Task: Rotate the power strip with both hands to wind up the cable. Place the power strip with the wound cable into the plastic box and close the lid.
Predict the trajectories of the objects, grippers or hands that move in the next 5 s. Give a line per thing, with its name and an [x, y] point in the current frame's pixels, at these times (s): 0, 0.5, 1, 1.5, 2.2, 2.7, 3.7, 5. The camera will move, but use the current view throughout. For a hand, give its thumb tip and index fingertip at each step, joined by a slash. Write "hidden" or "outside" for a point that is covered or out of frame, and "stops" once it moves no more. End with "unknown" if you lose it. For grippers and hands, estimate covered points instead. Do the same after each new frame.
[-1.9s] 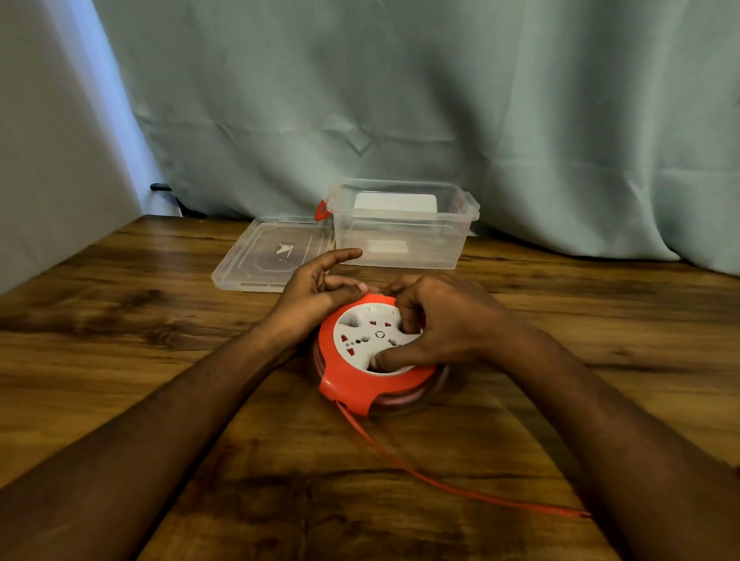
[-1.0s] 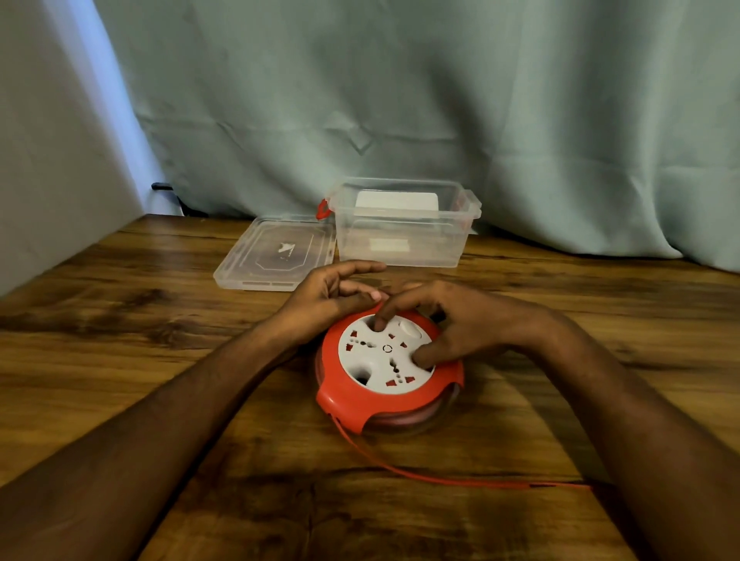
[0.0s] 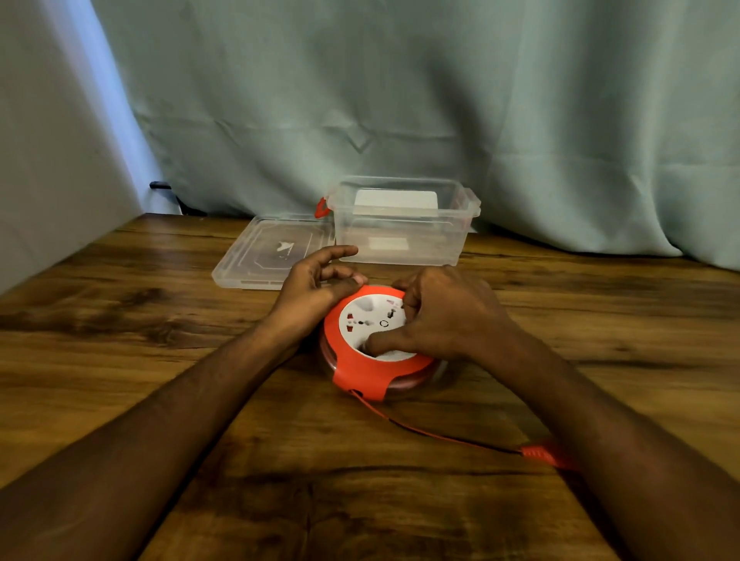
red and white power strip reel: [383, 334] [389, 344] [387, 341] [387, 356] [379, 367] [384, 354] [418, 439] [418, 439]
clear plastic box with red latches: [401, 222] [401, 222] [401, 222] [401, 222] [401, 222] [401, 222] [401, 222] [400, 286]
left hand: [360, 281]/[356, 248] [365, 288]/[373, 264] [366, 287]/[372, 268] [371, 294]/[361, 225] [376, 299]/[385, 261] [370, 292]/[373, 285] [399, 299]/[400, 281] [318, 245]/[322, 219]
right hand: [359, 344]/[418, 331] [410, 346]/[370, 309] [378, 357]/[427, 336] [409, 345]/[366, 303] [399, 374]/[367, 329] [388, 378]/[406, 343] [418, 304]/[424, 292] [472, 305]/[522, 274]

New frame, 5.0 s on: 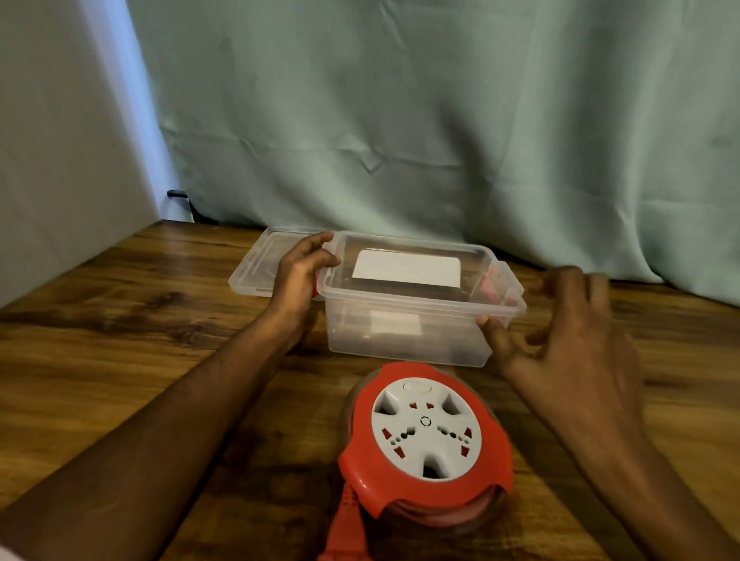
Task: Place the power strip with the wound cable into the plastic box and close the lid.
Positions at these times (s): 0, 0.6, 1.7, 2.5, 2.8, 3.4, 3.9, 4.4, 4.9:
red and white power strip reel: [425, 440] [425, 442] [409, 294] [417, 297] stops
clear plastic lid: [275, 261] [275, 261] [275, 261] [286, 258] [292, 251] [388, 195] [387, 263] [388, 264] [401, 262]
left hand: [338, 260]/[340, 236] [328, 259]/[333, 236] [326, 260]/[318, 227] [312, 292]/[312, 278] [287, 265]/[287, 262] [272, 138]/[298, 168] [330, 229]/[319, 222] [385, 244]/[343, 218] [341, 240]/[326, 224]
right hand: [479, 321]/[523, 295] [443, 420]/[438, 396] [432, 267]/[459, 278] [491, 263]/[491, 255] [491, 266]/[495, 254] [546, 230]/[526, 224] [487, 264]/[494, 239] [493, 250]/[483, 253] [491, 266]/[499, 252]

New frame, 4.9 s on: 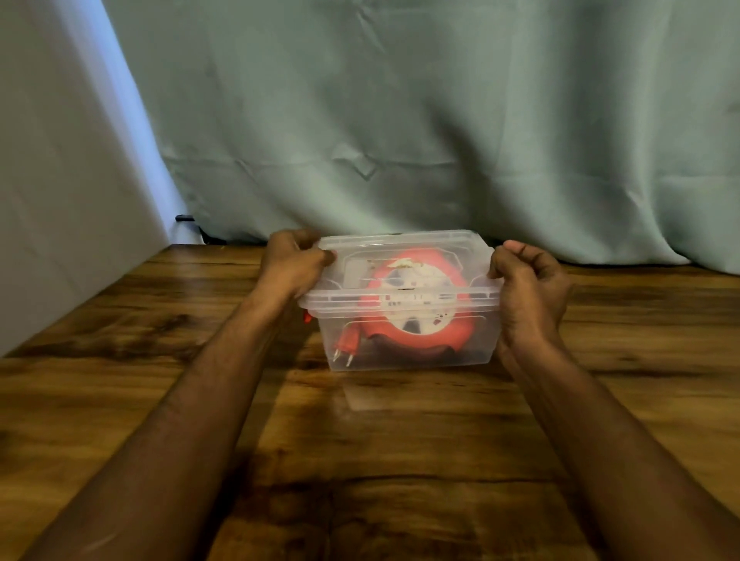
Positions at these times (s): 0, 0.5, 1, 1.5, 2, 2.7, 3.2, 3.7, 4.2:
red and white power strip reel: [417, 301] [417, 301] [417, 301] [417, 301] [417, 301] [417, 301] [417, 301] [398, 271] [395, 238]
clear plastic box with red latches: [407, 310] [405, 310] [406, 312] [410, 310] [408, 311] [405, 309] [406, 307] [394, 273] [391, 239]
clear plastic lid: [402, 266] [404, 265] [405, 271] [410, 271] [408, 272] [401, 271] [403, 271] [392, 241] [389, 212]
left hand: [335, 250]/[320, 235] [332, 253]/[335, 244] [322, 254]/[324, 236] [395, 266]/[385, 239] [397, 267]/[389, 240] [347, 251]/[337, 269] [319, 245]/[306, 247] [363, 250]/[342, 264] [393, 233]/[352, 217]
right hand: [489, 263]/[498, 248] [489, 260]/[502, 245] [485, 265]/[485, 241] [476, 269]/[479, 283] [489, 256]/[505, 267] [491, 254]/[503, 242] [493, 255]/[504, 239] [430, 265]/[436, 259] [418, 239]/[426, 219]

